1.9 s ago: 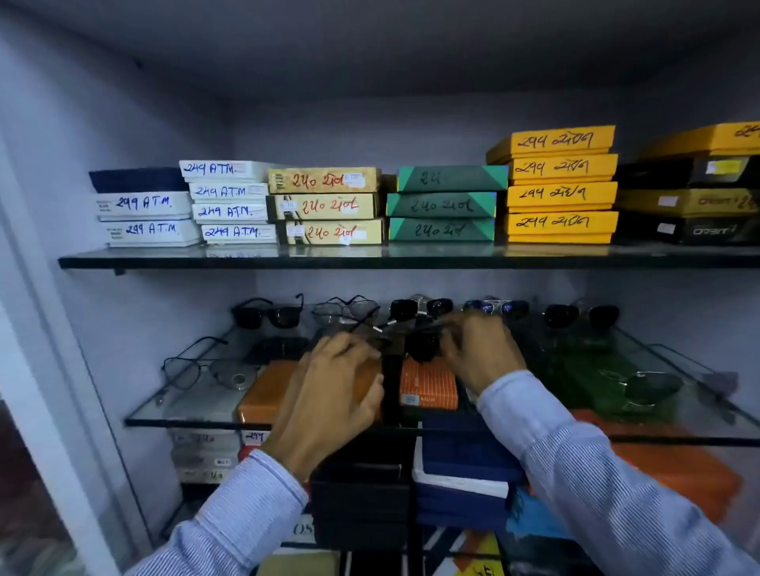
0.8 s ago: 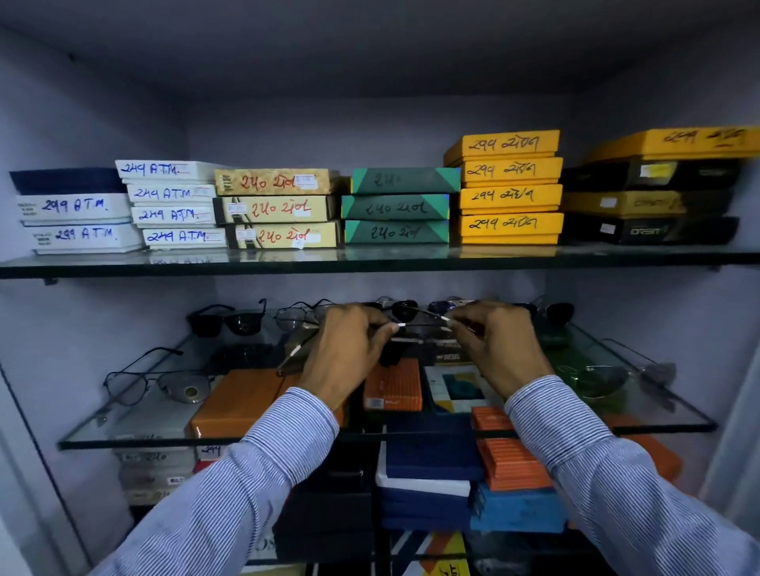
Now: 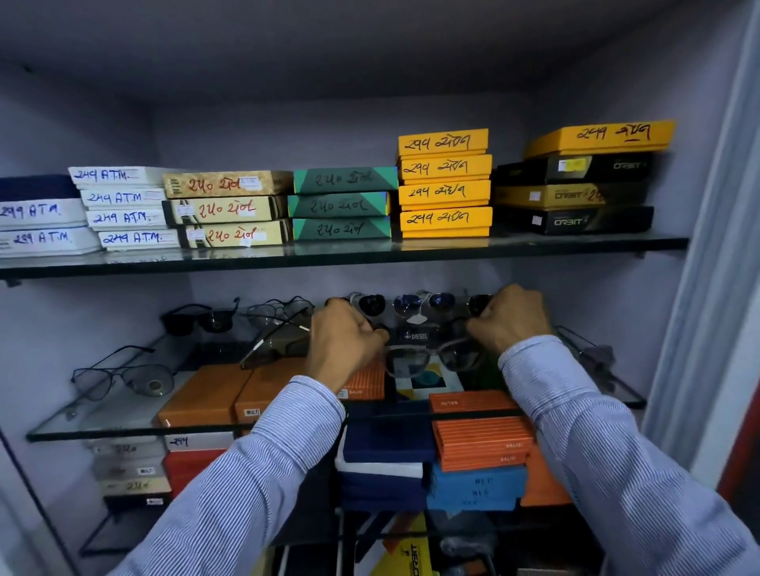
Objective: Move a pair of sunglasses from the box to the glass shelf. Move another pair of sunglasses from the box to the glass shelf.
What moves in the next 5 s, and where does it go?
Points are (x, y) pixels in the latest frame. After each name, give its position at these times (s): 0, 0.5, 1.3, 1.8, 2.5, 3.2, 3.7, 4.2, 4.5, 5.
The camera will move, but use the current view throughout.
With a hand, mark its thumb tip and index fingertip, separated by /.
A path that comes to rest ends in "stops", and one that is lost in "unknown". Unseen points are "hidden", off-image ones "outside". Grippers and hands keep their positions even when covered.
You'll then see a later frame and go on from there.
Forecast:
grey-framed sunglasses: (430, 357) (440, 365) (448, 370) (488, 368) stops
brown-tinted sunglasses with thin arms: (281, 348) (281, 348) (281, 348) (292, 345) (295, 348) (325, 360) (343, 372) (351, 372) stops
left hand: (381, 332)/(374, 345) (394, 342)/(391, 351) (410, 337)/(396, 359) (262, 336)/(259, 328) (243, 342)/(244, 336) (253, 338)/(252, 327) (278, 348)/(276, 347) (294, 345)/(291, 346) (298, 346)/(295, 346) (302, 335)/(289, 345)
right hand: (472, 325)/(484, 330) (477, 341)/(499, 326) (486, 342)/(509, 318) (338, 324)/(333, 321) (303, 319)/(302, 313) (350, 312)/(363, 324) (377, 338)/(391, 336) (378, 345)/(399, 326) (382, 351)/(399, 327) (371, 319)/(380, 307)

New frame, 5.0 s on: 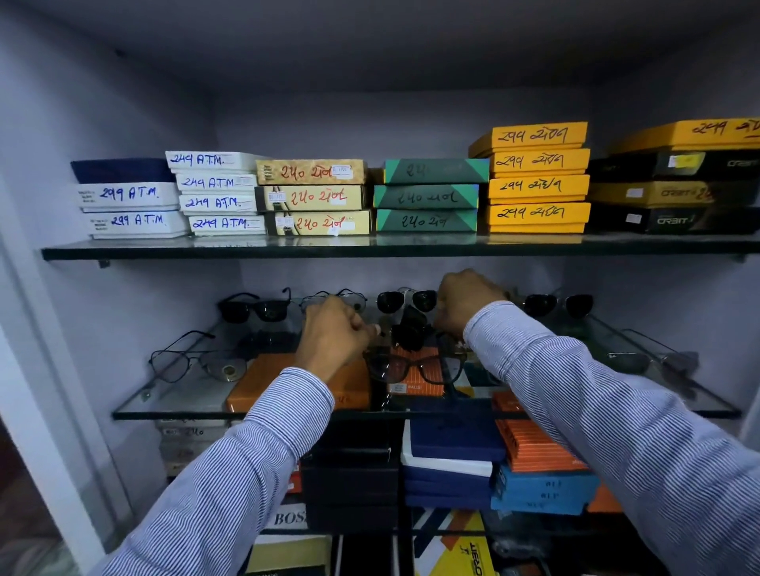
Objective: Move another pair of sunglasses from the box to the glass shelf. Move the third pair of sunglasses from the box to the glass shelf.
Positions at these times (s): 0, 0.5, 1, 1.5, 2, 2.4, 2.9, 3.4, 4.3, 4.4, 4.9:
dark brown thick-framed sunglasses: (411, 329) (404, 333) (404, 316) (393, 299) (381, 334) (292, 337) (257, 344) (291, 353) (294, 359) (293, 358) (292, 366)
left hand: (374, 327)/(360, 337) (368, 317)/(360, 321) (379, 307)/(372, 301) (387, 272)/(374, 314) (346, 315)/(347, 308) (267, 310)/(273, 303) (243, 302)/(251, 307) (267, 316)/(256, 332) (272, 329)/(255, 321) (273, 329)/(255, 317) (276, 347)/(261, 333)
right hand: (440, 314)/(447, 302) (403, 335)/(396, 319) (419, 304)/(406, 292) (409, 300)/(406, 284) (403, 314)/(404, 300) (336, 330)/(346, 304) (314, 336)/(321, 335) (355, 320)/(367, 329) (339, 323)/(361, 316) (339, 326)/(364, 317) (341, 339)/(362, 320)

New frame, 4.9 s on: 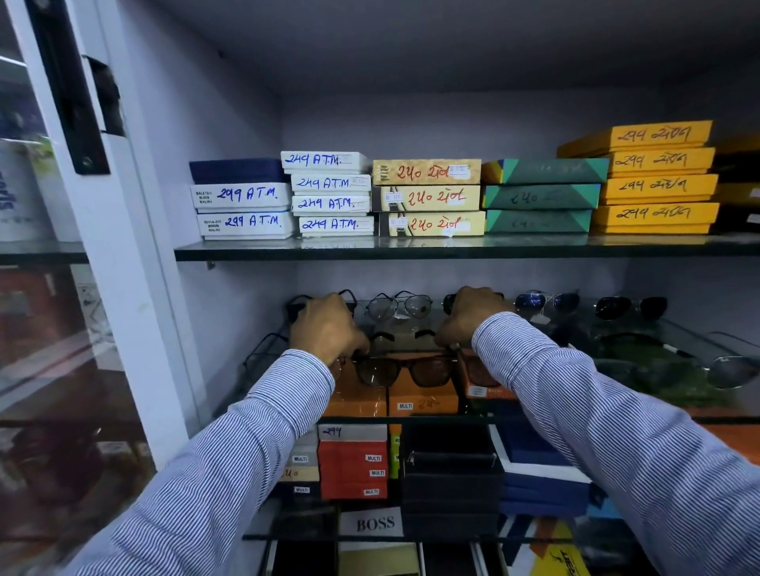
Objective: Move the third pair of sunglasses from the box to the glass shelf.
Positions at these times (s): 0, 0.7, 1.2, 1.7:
left hand: (370, 350)/(352, 336) (372, 345)/(346, 336) (428, 357)/(432, 342) (419, 355)/(429, 345)
right hand: (437, 341)/(454, 322) (440, 332)/(458, 331) (503, 374)/(486, 357) (507, 365)/(486, 355)

